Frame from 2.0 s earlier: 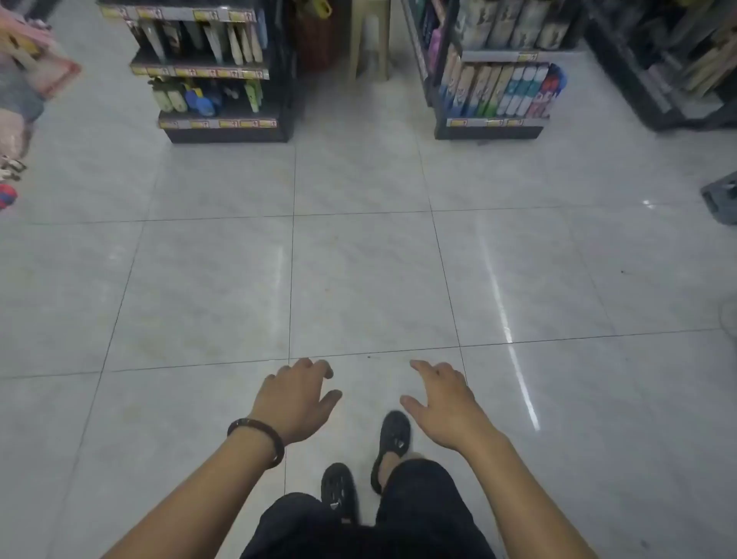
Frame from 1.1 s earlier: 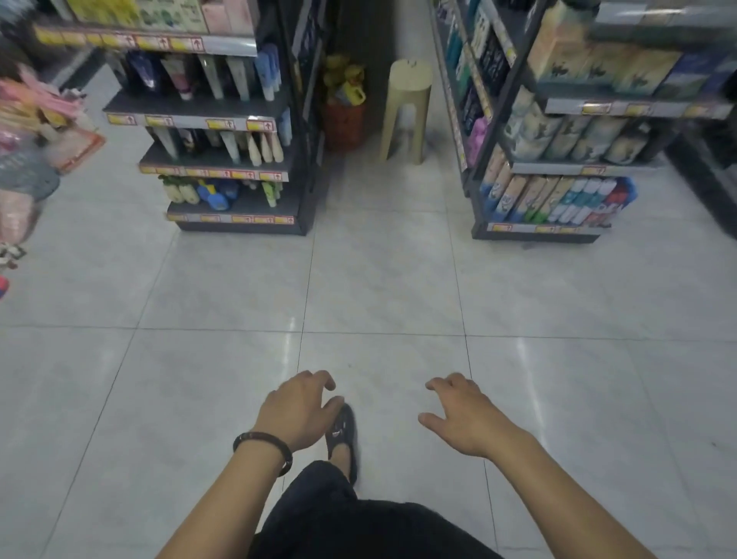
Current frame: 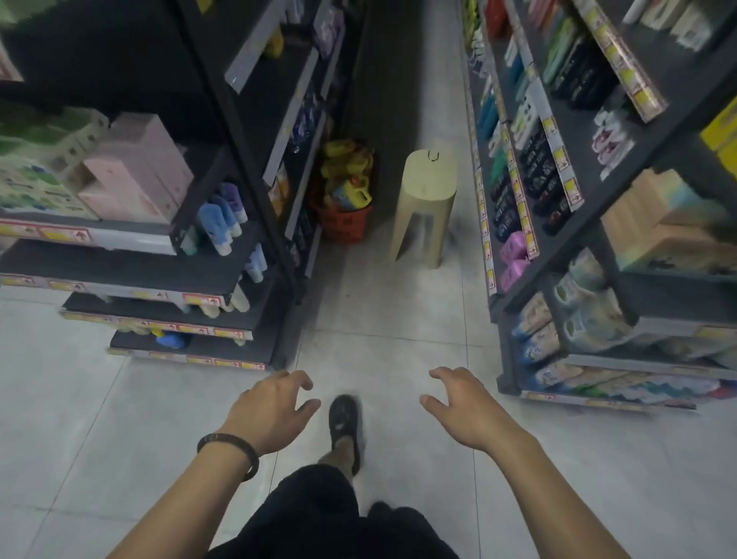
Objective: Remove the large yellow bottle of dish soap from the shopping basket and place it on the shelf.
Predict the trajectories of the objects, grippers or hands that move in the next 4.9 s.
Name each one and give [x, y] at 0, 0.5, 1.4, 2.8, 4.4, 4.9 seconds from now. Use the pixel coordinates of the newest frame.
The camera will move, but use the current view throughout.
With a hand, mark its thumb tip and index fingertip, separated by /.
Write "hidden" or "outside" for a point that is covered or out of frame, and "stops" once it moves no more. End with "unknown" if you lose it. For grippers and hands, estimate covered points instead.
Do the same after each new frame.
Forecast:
large yellow dish soap jug with yellow label: hidden [353, 169] [353, 169] [353, 169] [338, 156] [341, 155]
left hand: [319, 398]/[309, 384] [341, 225]/[332, 221] [351, 97]/[345, 105] unknown
right hand: [424, 394]/[433, 370] [413, 232]/[421, 223] [386, 98]/[391, 101] [345, 79]/[344, 89] [353, 148]/[342, 146] [354, 143]/[341, 132]

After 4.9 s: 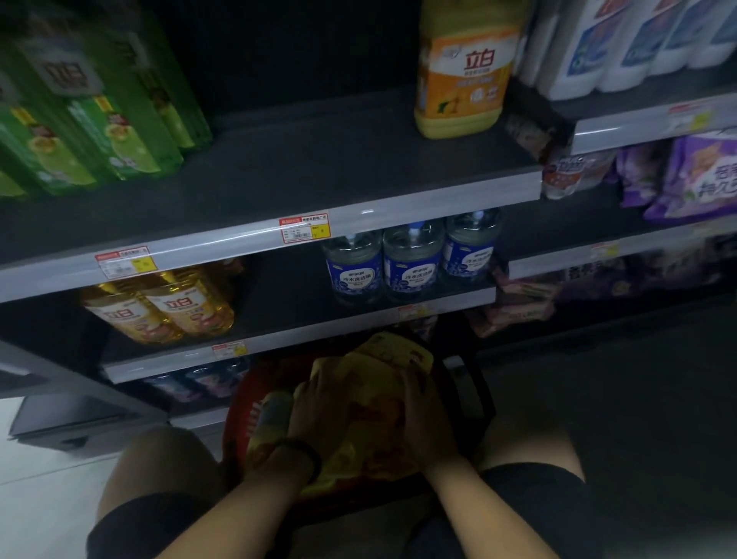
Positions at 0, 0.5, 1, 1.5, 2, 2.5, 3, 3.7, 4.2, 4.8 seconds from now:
large yellow dish soap jug with yellow label: [374, 380] [366, 381] [290, 340] outside outside outside outside outside stops
large yellow dish soap jug with yellow label: [340, 455] [340, 455] [340, 455] [340, 455] [340, 455] [340, 455] [340, 455] [340, 455] [334, 419] [346, 415]
left hand: [360, 402]/[357, 373] [352, 387]/[345, 363] [165, 293]/[148, 239] outside unknown
right hand: [366, 410]/[404, 358] [368, 408]/[385, 365] [270, 395]/[306, 319] outside unknown

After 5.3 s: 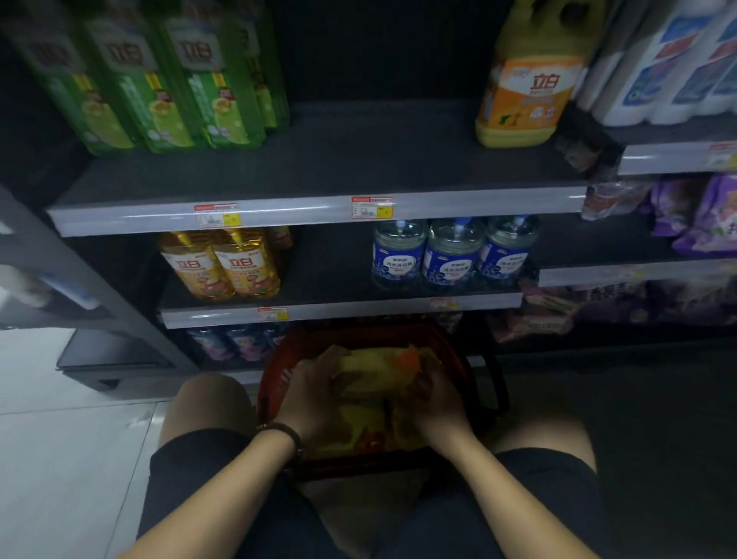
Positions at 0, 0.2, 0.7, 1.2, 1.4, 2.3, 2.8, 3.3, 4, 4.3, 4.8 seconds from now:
large yellow dish soap jug with yellow label: [374, 378] [369, 368] [331, 265] outside outside outside outside stops
large yellow dish soap jug with yellow label: [408, 426] [408, 426] [408, 426] [408, 426] [408, 426] [408, 426] [408, 426] [408, 426] [428, 392] stops
left hand: [356, 383]/[353, 360] [344, 351]/[345, 345] [279, 205]/[261, 178] outside outside outside outside [294, 258]/[296, 263] [414, 439]/[407, 424] [425, 451]/[411, 414] [418, 403]/[403, 381]
right hand: [390, 386]/[411, 346] [378, 379]/[399, 336] [354, 285]/[365, 235] outside outside outside outside [363, 235]/[365, 227] [460, 449]/[461, 428] [453, 459]/[456, 428] [428, 418]/[448, 381]

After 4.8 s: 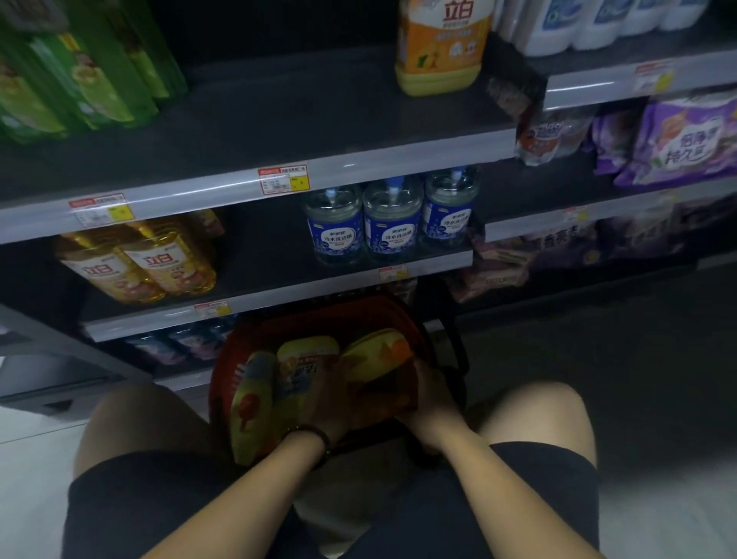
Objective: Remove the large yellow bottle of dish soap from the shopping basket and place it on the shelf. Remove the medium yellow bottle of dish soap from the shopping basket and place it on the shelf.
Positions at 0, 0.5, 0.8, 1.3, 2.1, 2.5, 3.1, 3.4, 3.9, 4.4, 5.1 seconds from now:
large yellow dish soap jug with yellow label: [378, 369] [358, 374] [319, 340] [116, 120] outside outside outside stops
medium yellow dish soap jug with blue label: [252, 403] [252, 403] [252, 403] [252, 403] [252, 403] [252, 403] [252, 403] [252, 403] [252, 403] [246, 403] [234, 396]
left hand: [368, 381]/[353, 360] [329, 352]/[327, 332] [278, 304]/[282, 288] [49, 120]/outside unknown
right hand: [381, 394]/[401, 352] [370, 372]/[388, 328] [347, 349]/[349, 292] [230, 140]/[231, 77] unknown

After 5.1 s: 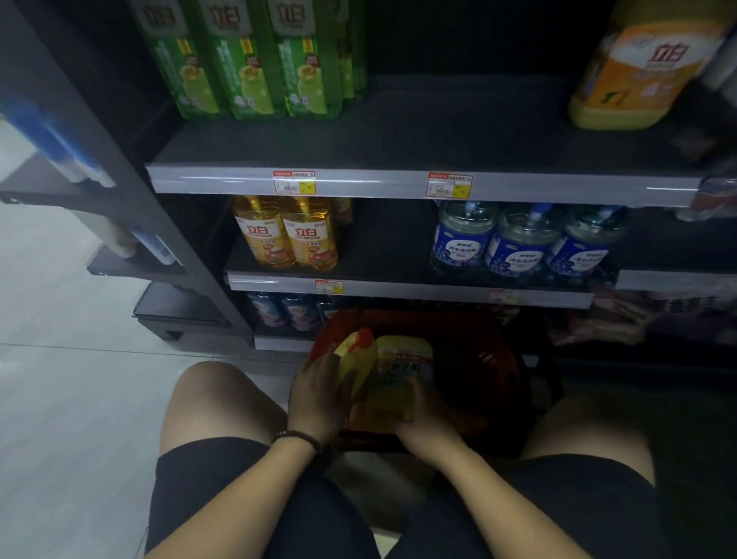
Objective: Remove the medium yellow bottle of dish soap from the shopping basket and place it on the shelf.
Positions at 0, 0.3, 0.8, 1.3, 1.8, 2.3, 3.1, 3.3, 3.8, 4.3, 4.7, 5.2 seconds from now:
medium yellow dish soap jug with blue label: [351, 367] [376, 355] [515, 226] outside outside outside outside stops
medium yellow dish soap jug with blue label: [401, 376] [401, 376] [401, 376] [401, 376] [401, 376] [401, 376] [401, 376] [401, 376] [401, 376] [409, 369] [409, 362] [418, 353]
left hand: [352, 374]/[345, 370] [366, 325]/[358, 313] [474, 152]/[457, 148] outside outside outside outside [455, 206]/[463, 200] [391, 414]/[392, 394] [390, 411]/[372, 404] [382, 391]/[385, 392] [375, 354]/[378, 356]
right hand: [390, 417]/[405, 373] [387, 380]/[415, 328] [477, 277]/[498, 203] outside outside outside outside [507, 173]/[511, 160] [426, 406]/[437, 393] [418, 421]/[427, 404] [444, 416]/[457, 386] [425, 385]/[450, 331]

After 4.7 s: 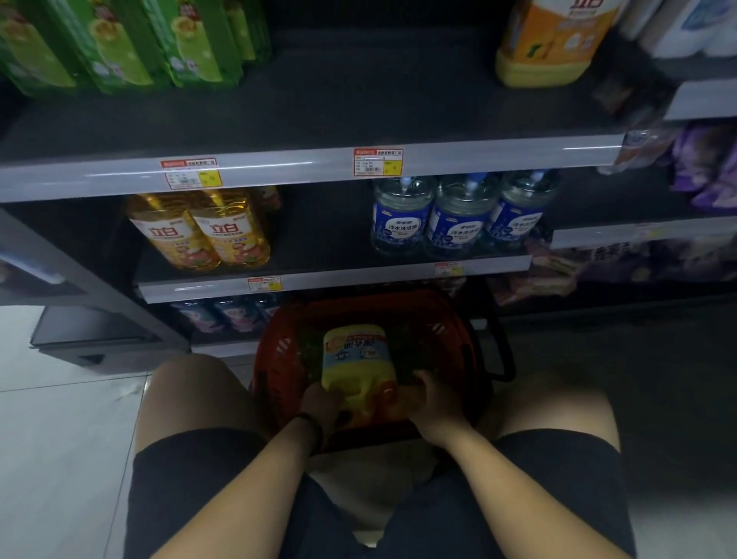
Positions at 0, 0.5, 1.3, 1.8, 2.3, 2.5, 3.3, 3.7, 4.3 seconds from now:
medium yellow dish soap jug with blue label: [358, 369] [363, 368] [486, 213] hidden hidden outside outside hidden hidden
left hand: [337, 390]/[341, 389] [322, 360]/[326, 360] [403, 242]/[382, 199] outside unknown
right hand: [404, 404]/[413, 370] [380, 380]/[400, 319] [455, 226]/[476, 175] unknown

